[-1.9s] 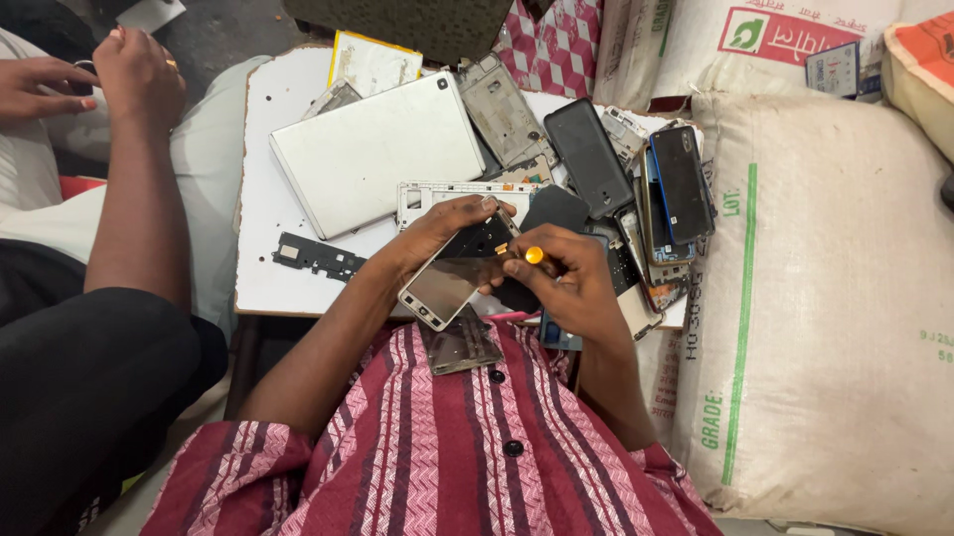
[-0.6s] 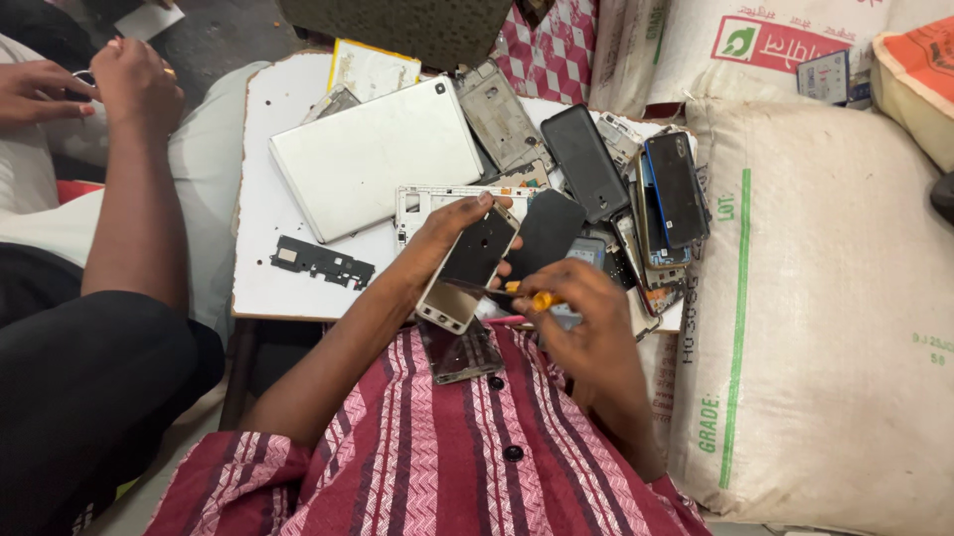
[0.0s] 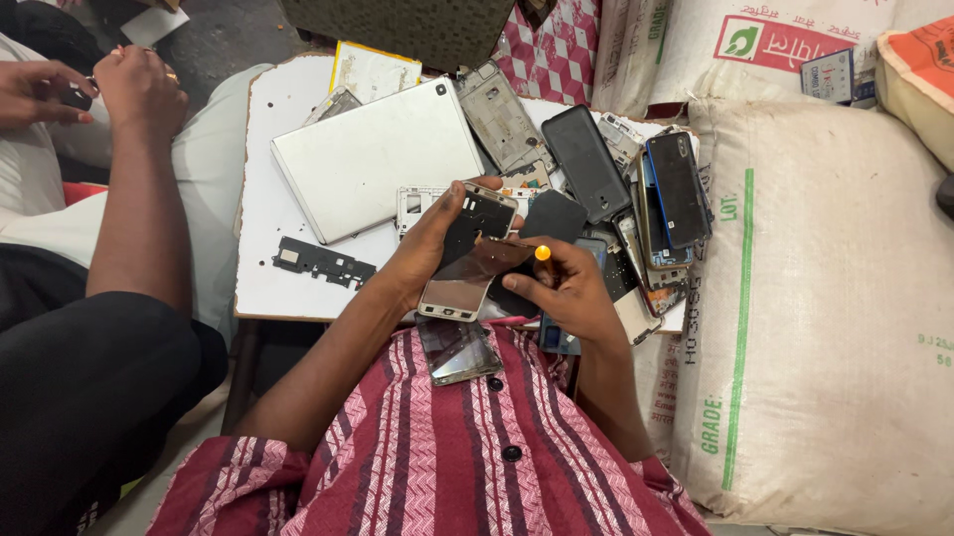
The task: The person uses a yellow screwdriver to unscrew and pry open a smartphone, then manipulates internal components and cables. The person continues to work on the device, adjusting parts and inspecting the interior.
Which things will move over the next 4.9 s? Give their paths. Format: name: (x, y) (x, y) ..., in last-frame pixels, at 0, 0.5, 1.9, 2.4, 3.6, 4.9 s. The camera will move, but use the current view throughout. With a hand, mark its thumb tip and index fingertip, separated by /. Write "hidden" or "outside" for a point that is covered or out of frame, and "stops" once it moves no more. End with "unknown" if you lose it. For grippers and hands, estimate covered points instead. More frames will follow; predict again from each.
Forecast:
yellow screwdriver: (543, 256) (509, 255) (567, 258) (511, 330) (574, 262) (618, 266)
smartphone body with black interior: (468, 253) (461, 245) (424, 231) (431, 304) (440, 273) (441, 245)
gold-framed phone screen panel: (458, 348) (458, 348) (458, 348) (457, 354) (494, 226) (539, 230)
brown translucent display film: (484, 262) (479, 251) (523, 256) (466, 322) hidden hidden
left hand: (453, 182)/(496, 185) (471, 199)/(488, 178) (443, 183)/(454, 156) (400, 352)/(467, 279) (476, 239)/(474, 201) (411, 177)/(463, 175)
right hand: (507, 284)/(511, 250) (489, 265)/(487, 257) (538, 267)/(542, 256) (504, 330)/(478, 324) (536, 268)/(535, 261) (633, 252)/(612, 257)

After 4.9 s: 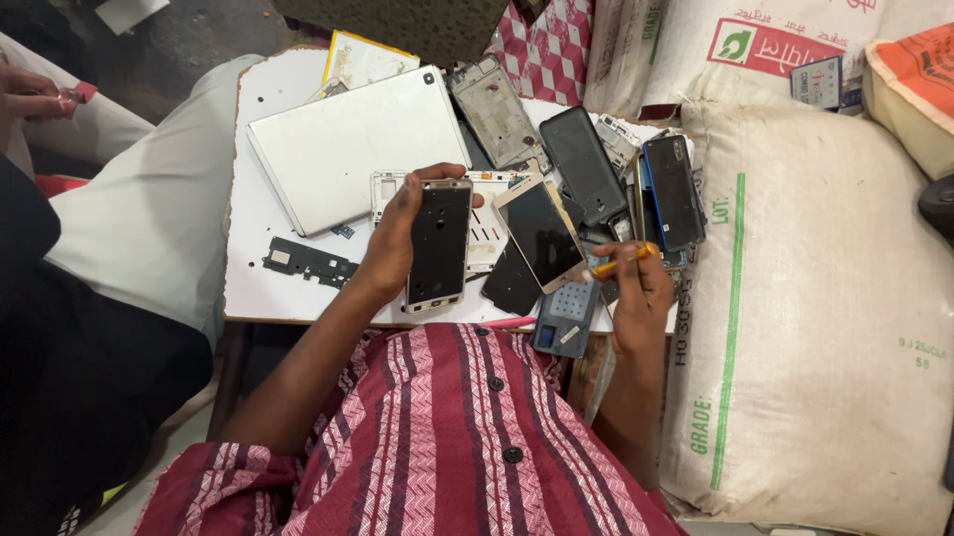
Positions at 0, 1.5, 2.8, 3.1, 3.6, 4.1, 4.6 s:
yellow screwdriver: (614, 265) (494, 286) (503, 289) (500, 290) (487, 271) (492, 254) (495, 254)
left hand: (408, 174)/(460, 172) (447, 205)/(432, 180) (445, 203)/(430, 178) (446, 203)/(430, 176) (443, 205)/(432, 179) (445, 207)/(443, 185) (445, 206)/(445, 190)
right hand: (630, 251)/(608, 256) (481, 276)/(477, 253) (487, 280)/(487, 264) (484, 282)/(483, 263) (471, 262)/(475, 248) (481, 244)/(480, 225) (480, 240)/(484, 229)

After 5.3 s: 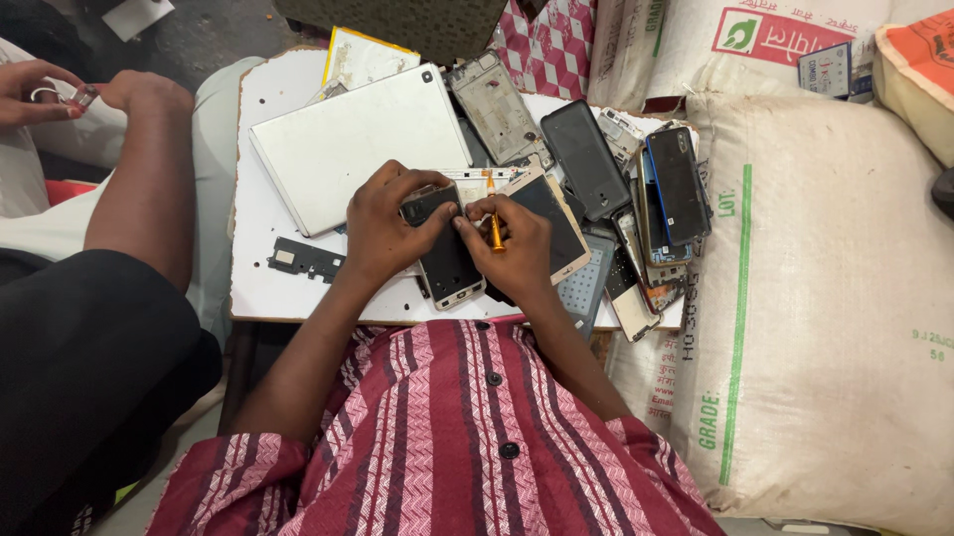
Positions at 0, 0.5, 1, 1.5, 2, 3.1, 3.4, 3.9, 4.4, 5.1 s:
yellow screwdriver: (495, 223) (500, 221) (497, 224) (500, 237) (522, 255) (493, 275) (492, 275) (488, 276) (492, 286) (486, 267)
right hand: (460, 221)/(476, 213) (464, 218)/(481, 220) (470, 221)/(484, 225) (478, 235)/(491, 240) (497, 258)/(509, 262) (480, 261)/(487, 255) (481, 260)/(486, 254) (476, 261)/(479, 254) (480, 272)/(485, 268) (472, 257)/(477, 249)

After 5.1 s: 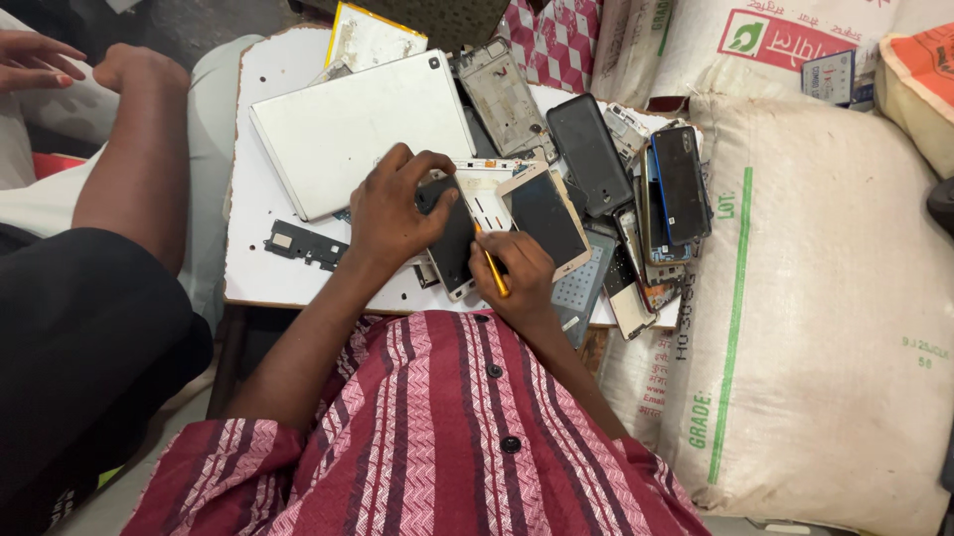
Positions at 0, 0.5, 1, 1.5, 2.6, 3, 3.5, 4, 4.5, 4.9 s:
yellow screwdriver: (490, 261) (500, 288) (513, 298) (520, 303) (514, 289) (513, 287) (509, 280) (506, 274) stops
right hand: (477, 251)/(483, 242) (486, 269)/(491, 268) (499, 283)/(505, 278) (506, 292)/(512, 285) (499, 271)/(504, 268) (497, 273)/(504, 266) (492, 262)/(499, 258) (488, 259)/(495, 257) stops

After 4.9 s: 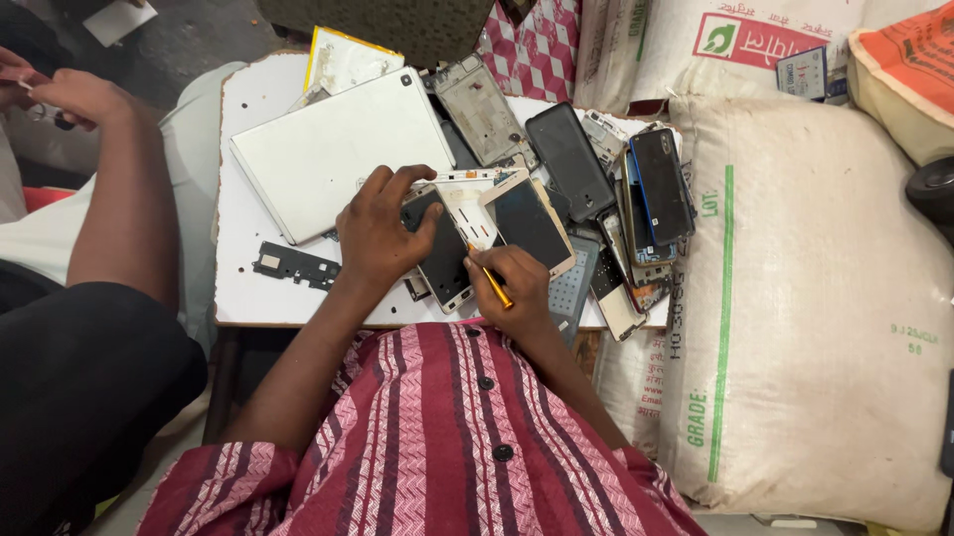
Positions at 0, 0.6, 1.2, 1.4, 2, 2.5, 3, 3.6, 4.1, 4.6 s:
yellow screwdriver: (490, 277) (486, 274) (499, 290) (515, 311) (538, 303) (517, 315) (517, 310) (511, 297) stops
right hand: (471, 264)/(477, 263) (470, 260)/(474, 255) (478, 272)/(483, 269) (496, 299)/(502, 296) (508, 293)/(511, 296) (498, 301)/(503, 294) (500, 294)/(506, 292) (488, 282)/(495, 281) stops

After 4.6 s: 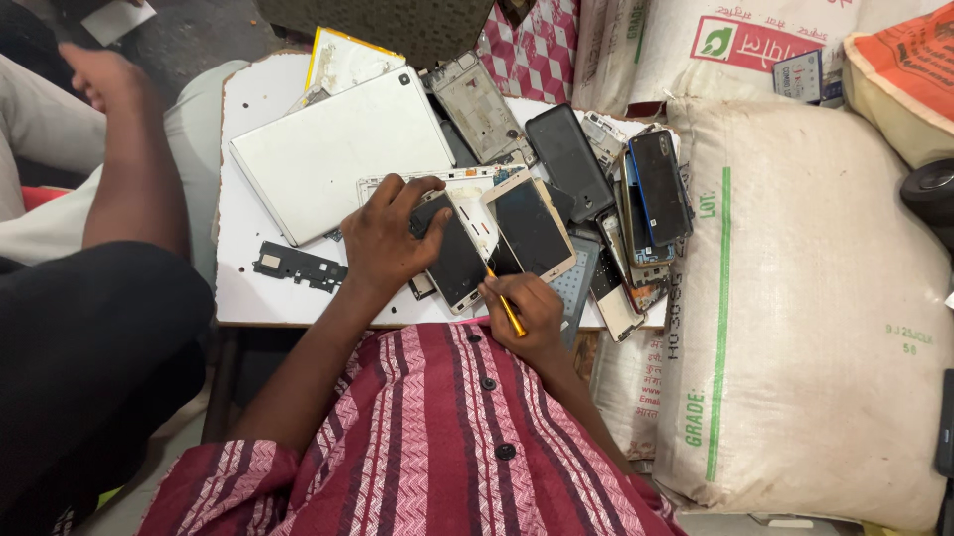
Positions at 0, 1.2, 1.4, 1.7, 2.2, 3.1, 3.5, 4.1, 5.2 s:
yellow screwdriver: (504, 301) (489, 280) (491, 281) (492, 282) (475, 253) (488, 254) (471, 260) (490, 250) (481, 259)
left hand: (445, 213)/(435, 189) (457, 252)/(439, 209) (456, 251)/(440, 209) (456, 250)/(440, 208) (453, 250)/(442, 208) (459, 255)/(446, 211) (450, 253)/(445, 209) (461, 255)/(444, 175) (463, 254)/(448, 188)
right hand: (484, 287)/(490, 284) (476, 269)/(479, 252) (477, 267)/(480, 250) (478, 268)/(480, 252) (462, 242)/(465, 229) (473, 244)/(475, 234) (453, 247)/(457, 238) (472, 231)/(474, 224) (461, 242)/(465, 235)

